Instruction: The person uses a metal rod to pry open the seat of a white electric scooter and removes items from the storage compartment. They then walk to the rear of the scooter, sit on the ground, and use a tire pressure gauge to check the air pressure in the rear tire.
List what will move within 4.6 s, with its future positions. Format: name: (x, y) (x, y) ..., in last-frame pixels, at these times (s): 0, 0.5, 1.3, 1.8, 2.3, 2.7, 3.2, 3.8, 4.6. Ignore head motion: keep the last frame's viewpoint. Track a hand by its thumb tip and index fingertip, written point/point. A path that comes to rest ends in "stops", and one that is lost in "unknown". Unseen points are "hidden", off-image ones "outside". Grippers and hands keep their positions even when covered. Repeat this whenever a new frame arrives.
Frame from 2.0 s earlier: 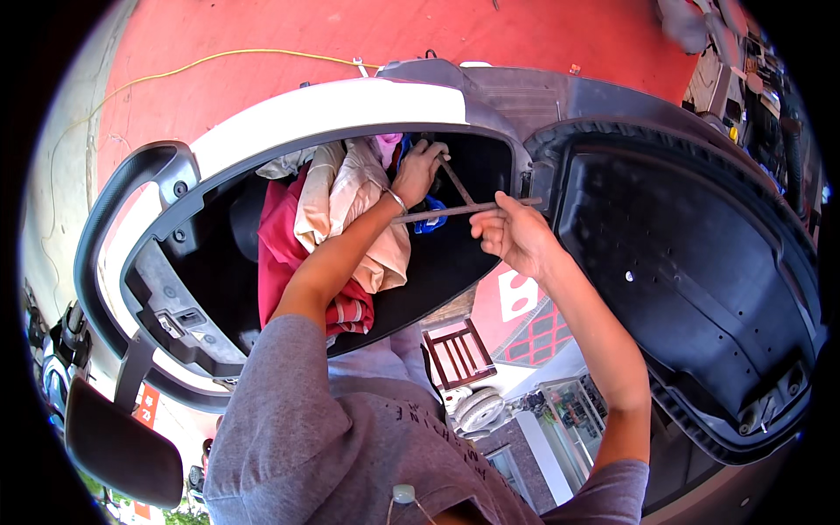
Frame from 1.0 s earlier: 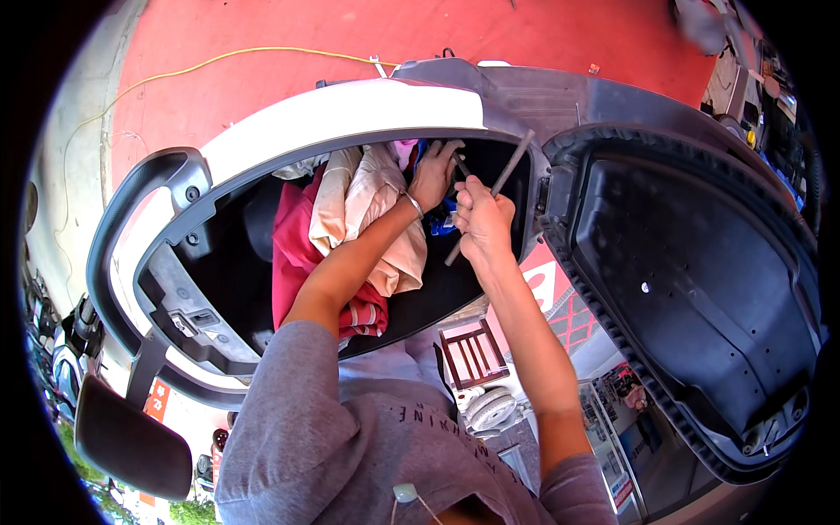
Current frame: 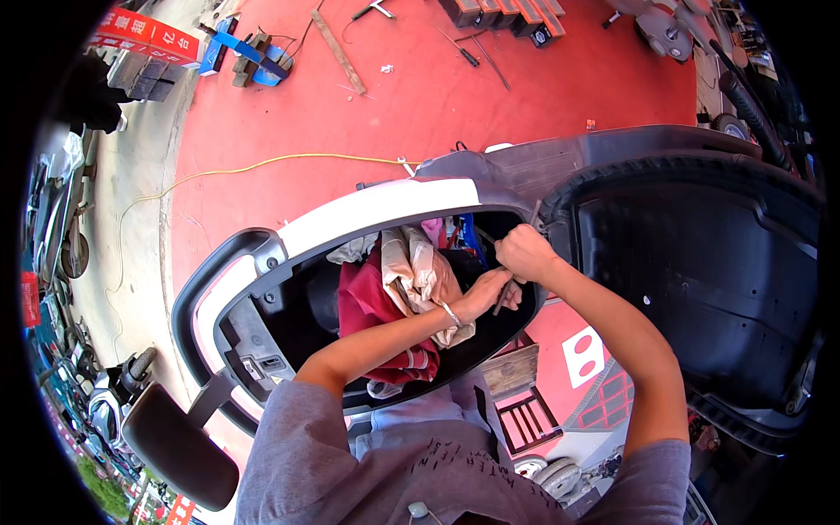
metal T-handle wrench: (493, 241) (491, 257) (575, 376) (579, 451) (583, 465) (583, 463) (595, 440) (607, 434) (578, 221)
dark brown scooter seat: (689, 289) (689, 289) (689, 289) (689, 289) (727, 241) (669, 260) (381, 294) stops
bundle of red and beige rain clothes: (398, 299) (398, 299) (436, 265) (448, 265) (587, 478) (587, 478) hidden hidden hidden
left hand: (511, 269)/(516, 274) (498, 280)/(480, 279) (456, 273)/(479, 249) (478, 270)/(480, 253) (719, 402)/(737, 397) (624, 474)/(629, 472) (385, 444)/(378, 439) (572, 458)/(571, 416) (550, 261)/(555, 226)
right hand: (515, 262)/(515, 255) (494, 261)/(499, 251) (585, 419)/(591, 420) (574, 480)/(575, 481) (576, 477)/(574, 478) (577, 474)/(577, 474) (592, 449)/(592, 446) (614, 444)/(611, 438) (593, 289)/(592, 283)

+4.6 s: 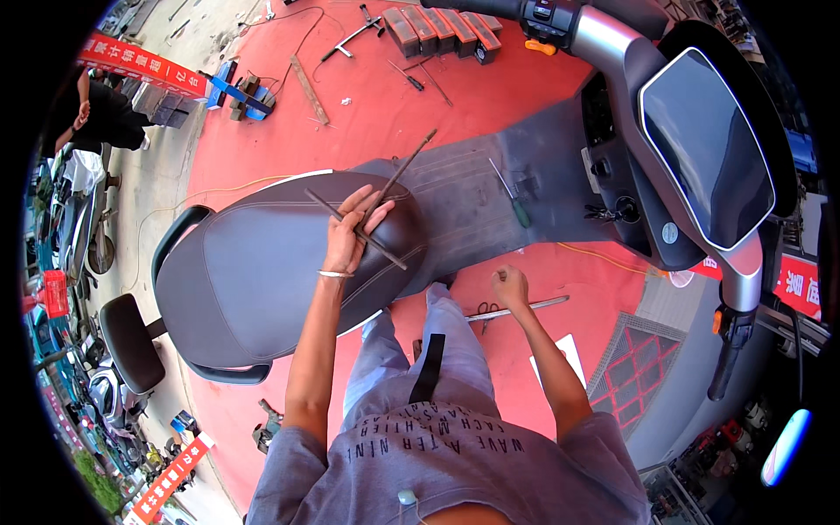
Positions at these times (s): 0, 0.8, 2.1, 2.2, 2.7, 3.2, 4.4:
metal T-handle wrench: (392, 181) (395, 210) (437, 180) (465, 216) (479, 334) (467, 352) (435, 408)
green-handled screwdriver: (511, 196) (509, 198) (466, 306) (457, 337) (402, 422) (432, 425) (373, 514)
left hand: (361, 214)/(371, 189) (355, 215)/(361, 201) (376, 249)/(386, 236) (378, 294)/(391, 285) (412, 418)/(413, 398) (360, 419)/(363, 400) (279, 443)/(282, 436)
right hand: (494, 272)/(497, 268) (518, 224)/(525, 218) (482, 317)/(473, 311) (467, 336)/(460, 331) (422, 389)/(407, 379) (428, 398)/(431, 395) (382, 487)/(378, 480)

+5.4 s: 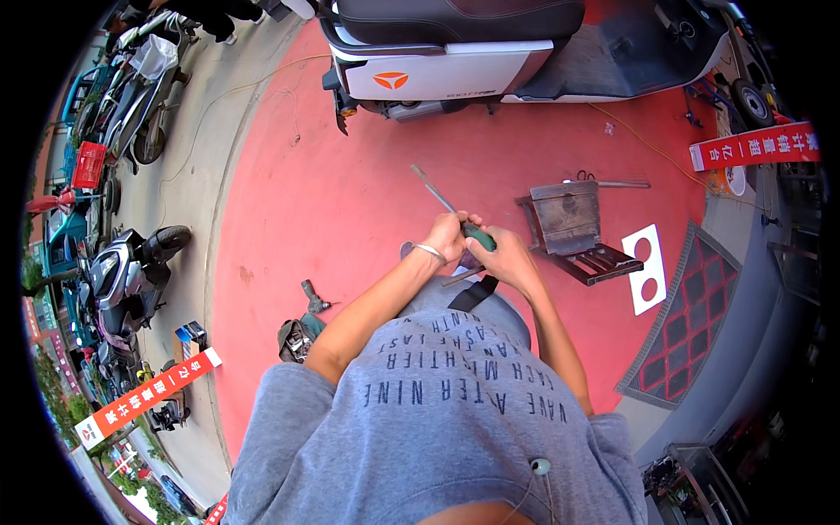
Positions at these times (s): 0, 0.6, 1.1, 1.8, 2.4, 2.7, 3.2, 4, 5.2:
metal T-handle wrench: (446, 210) (374, 219) (382, 198) (382, 198) (382, 198) (382, 198) (382, 198) (382, 198) hidden
green-handled screwdriver: (462, 223) (356, 229) (340, 201) (340, 201) (340, 201) (340, 201) (340, 201) (340, 201) hidden
left hand: (464, 213)/(470, 214) (364, 219)/(364, 216) (338, 192)/(343, 193) (315, 263)/(321, 264) (328, 277)/(328, 277) (331, 278)/(330, 269) (339, 289)/(338, 283) (339, 289)/(341, 289) (222, 155)/(225, 152)
right hand: (472, 246)/(485, 243) (505, 272)/(508, 271) (507, 293)/(512, 291) (503, 247)/(506, 243) (519, 245)/(524, 243) (529, 243)/(537, 248) (531, 218)/(540, 224) (511, 214)/(517, 217) (277, 48)/(283, 48)

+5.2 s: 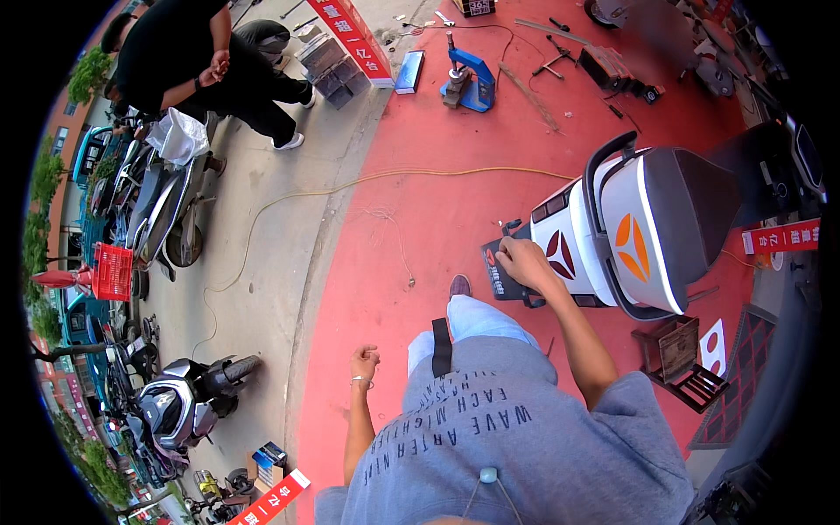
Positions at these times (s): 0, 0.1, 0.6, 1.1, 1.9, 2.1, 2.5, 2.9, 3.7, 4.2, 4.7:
left hand: (374, 354)/(374, 348) (352, 352)/(353, 348) (380, 99)/(382, 102) (473, 42)/(473, 46) outside outside outside outside outside outside outside
right hand: (500, 254)/(507, 255) (493, 193)/(499, 197) (551, 153)/(553, 160) (606, 86)/(609, 94) outside outside outside outside outside outside outside

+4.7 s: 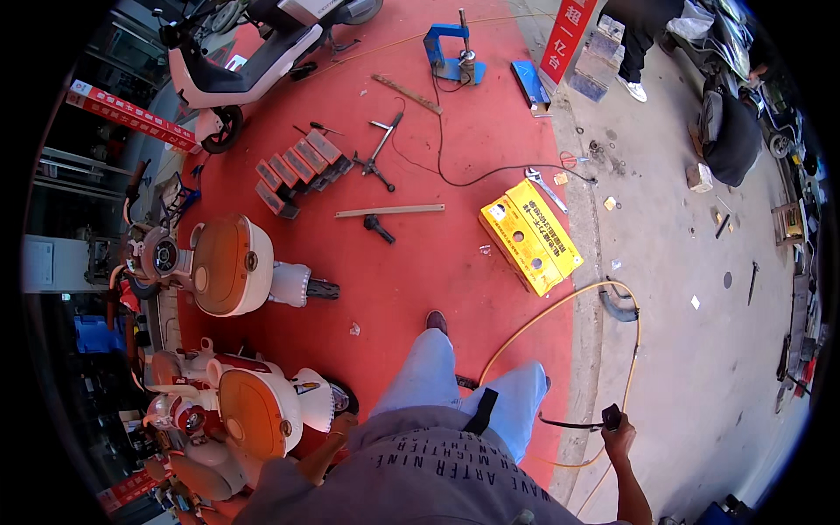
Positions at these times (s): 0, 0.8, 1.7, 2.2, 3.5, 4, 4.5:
tire inflator gauge with hose: (612, 417) hidden hidden hidden outside outside outside
left hand: (357, 424)/(357, 424) (346, 430)/(348, 432) (277, 253)/(279, 258) (275, 108)/(276, 111) outside outside outside
right hand: (608, 426)/(616, 414) (581, 345)/(589, 344) (483, 91)/(487, 93) (449, 15)/(449, 19) outside outside outside

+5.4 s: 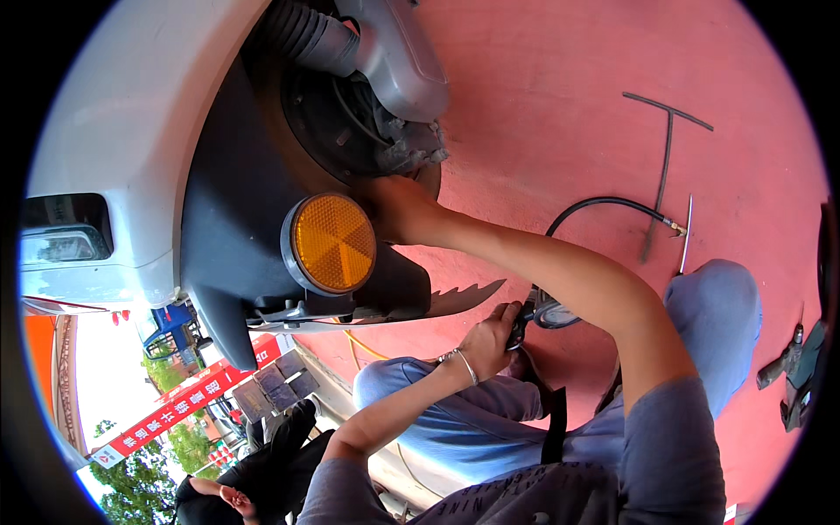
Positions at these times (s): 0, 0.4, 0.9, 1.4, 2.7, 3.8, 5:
tire inflator gauge with hose: (549, 310) (543, 293) (569, 276) (573, 264) (601, 342) (583, 295) (570, 293)
scooter rear wheel: (348, 118) (354, 141) (371, 158) stops
left hand: (507, 340)/(516, 303) (502, 331)/(505, 297) (521, 323)/(532, 285) (521, 313)/(529, 273) (533, 362)/(557, 329) (529, 326)/(544, 303) (525, 324)/(531, 302)
right hand: (357, 228)/(358, 208) (443, 217)/(456, 204) (606, 165)/(615, 179) (570, 179)/(584, 192) (697, 115)/(686, 117) (446, 181)/(458, 200) (421, 169)/(416, 180)

